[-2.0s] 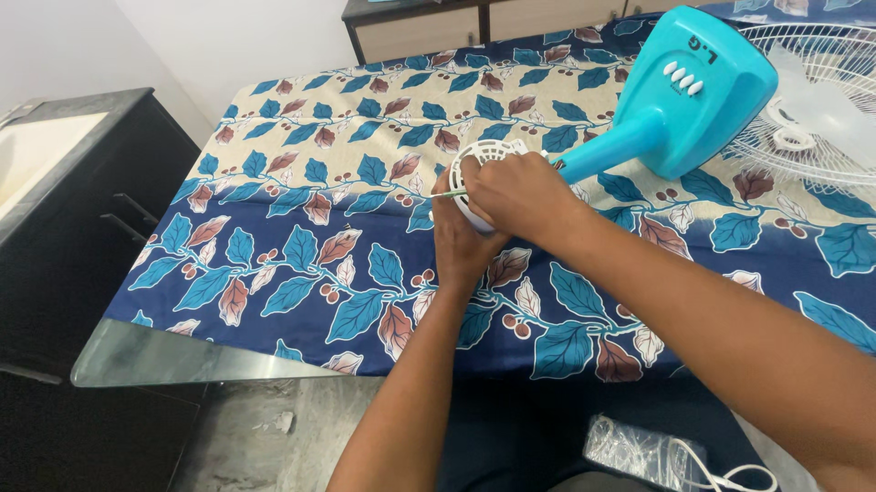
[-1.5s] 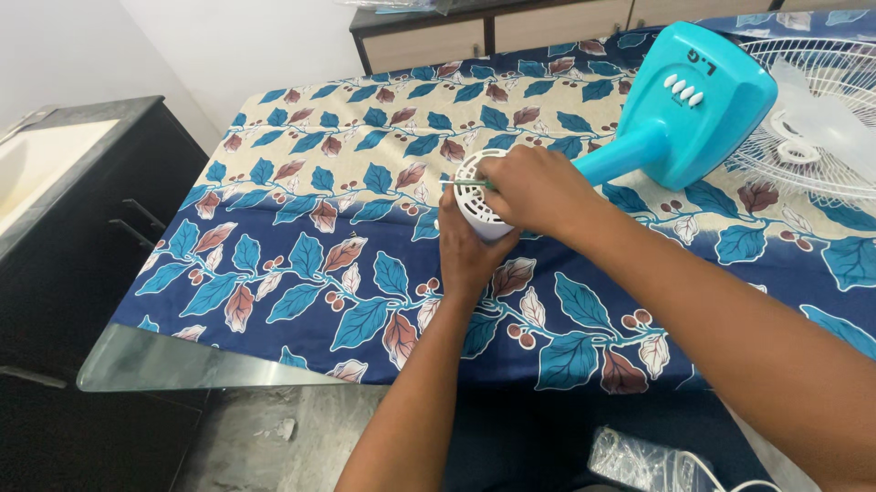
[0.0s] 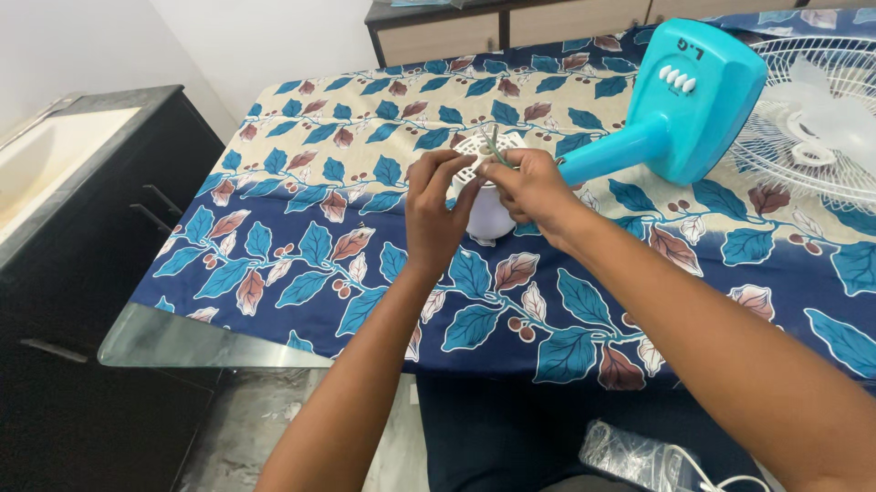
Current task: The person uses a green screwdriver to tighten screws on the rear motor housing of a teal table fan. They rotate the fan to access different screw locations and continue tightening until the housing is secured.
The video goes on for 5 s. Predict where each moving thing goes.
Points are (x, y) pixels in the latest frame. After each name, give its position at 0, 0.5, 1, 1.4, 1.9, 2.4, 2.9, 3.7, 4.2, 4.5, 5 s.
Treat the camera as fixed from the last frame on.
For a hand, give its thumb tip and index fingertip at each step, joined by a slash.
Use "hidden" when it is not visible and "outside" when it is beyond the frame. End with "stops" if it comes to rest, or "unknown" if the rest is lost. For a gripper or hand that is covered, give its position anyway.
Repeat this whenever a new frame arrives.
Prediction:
teal table fan with white motor housing: (609, 153) (604, 150) (604, 150) (604, 150) (604, 150) (587, 145) (576, 137) (588, 137) (590, 136) (582, 145) (573, 125)
green screwdriver: (501, 159) (496, 169) (570, 208) (572, 202) (565, 199) (563, 192) (571, 187) (611, 177) (592, 175) (561, 149) (544, 132)
small screw: (475, 164) (424, 167) (348, 222) (348, 223) (355, 211) (363, 196) stops
left hand: (477, 179)/(468, 160) (424, 166)/(421, 164) (354, 223)/(349, 220) (355, 221)/(351, 215) (442, 199)/(416, 170) (499, 178)/(455, 142) (486, 166)/(445, 133) (475, 160)/(427, 123) (477, 159)/(437, 131) (470, 156)/(433, 132) (443, 156)/(400, 128)
right hand: (485, 167)/(486, 178) (478, 180)/(475, 185) (551, 217)/(552, 219) (552, 208)/(553, 210) (543, 202)/(541, 208) (551, 193)/(543, 204) (558, 183)/(550, 202) (590, 166)/(596, 163) (567, 165)/(582, 125) (558, 168)/(563, 115) (547, 132)/(559, 98)

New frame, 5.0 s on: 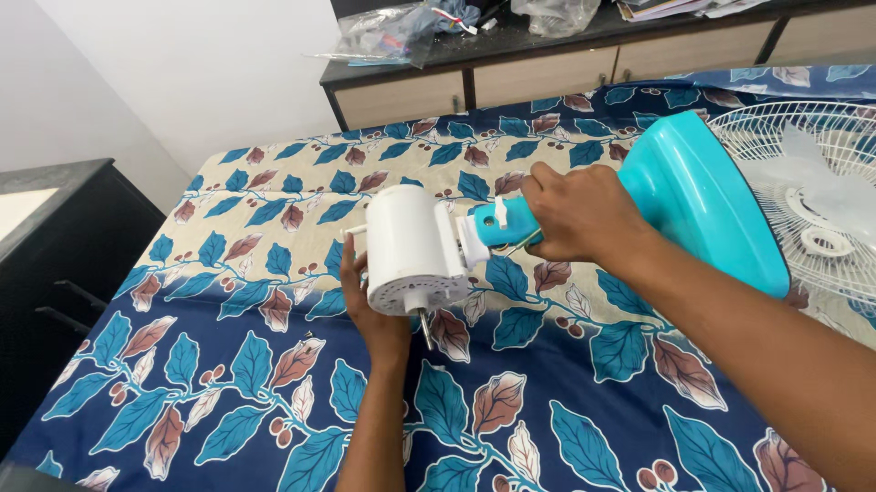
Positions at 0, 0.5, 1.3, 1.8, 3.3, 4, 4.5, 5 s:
teal table fan with white motor housing: (561, 216) (577, 203) (491, 208) (501, 224) (523, 227) (515, 227) stops
green screwdriver: (531, 241) (540, 219) (492, 201) (514, 224) (610, 250) (573, 220) (549, 212) (544, 200)
left hand: (407, 270)/(350, 239) (380, 270)/(392, 240) (450, 279)/(441, 244) (470, 304)/(459, 262) (548, 217)/(544, 190) (540, 216)/(532, 194) (535, 217)/(526, 193) (536, 217)/(526, 199)
right hand: (535, 239)/(547, 200) (537, 224)/(561, 186) (452, 195)/(500, 187) (466, 229)/(512, 185) (597, 252)/(587, 236) (554, 212)/(548, 208) (562, 235)/(549, 196) (546, 206)/(557, 215)

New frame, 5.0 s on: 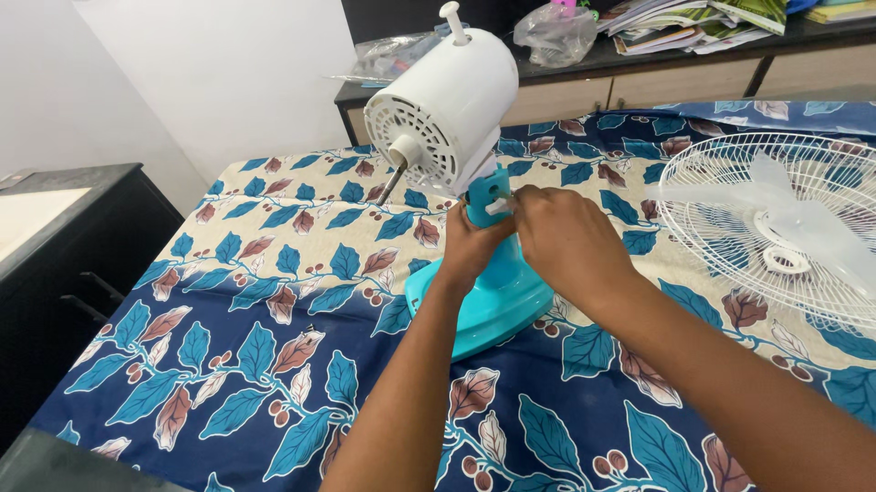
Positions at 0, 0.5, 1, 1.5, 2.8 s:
left hand: (516, 219)/(509, 204) (480, 237)/(443, 173) (411, 143)/(373, 96) (466, 154)/(393, 99) (468, 154)/(388, 113)
right hand: (518, 206)/(528, 215) (527, 216)/(522, 198) (539, 223)/(520, 186) (517, 202)/(524, 215) (517, 198)/(528, 204)

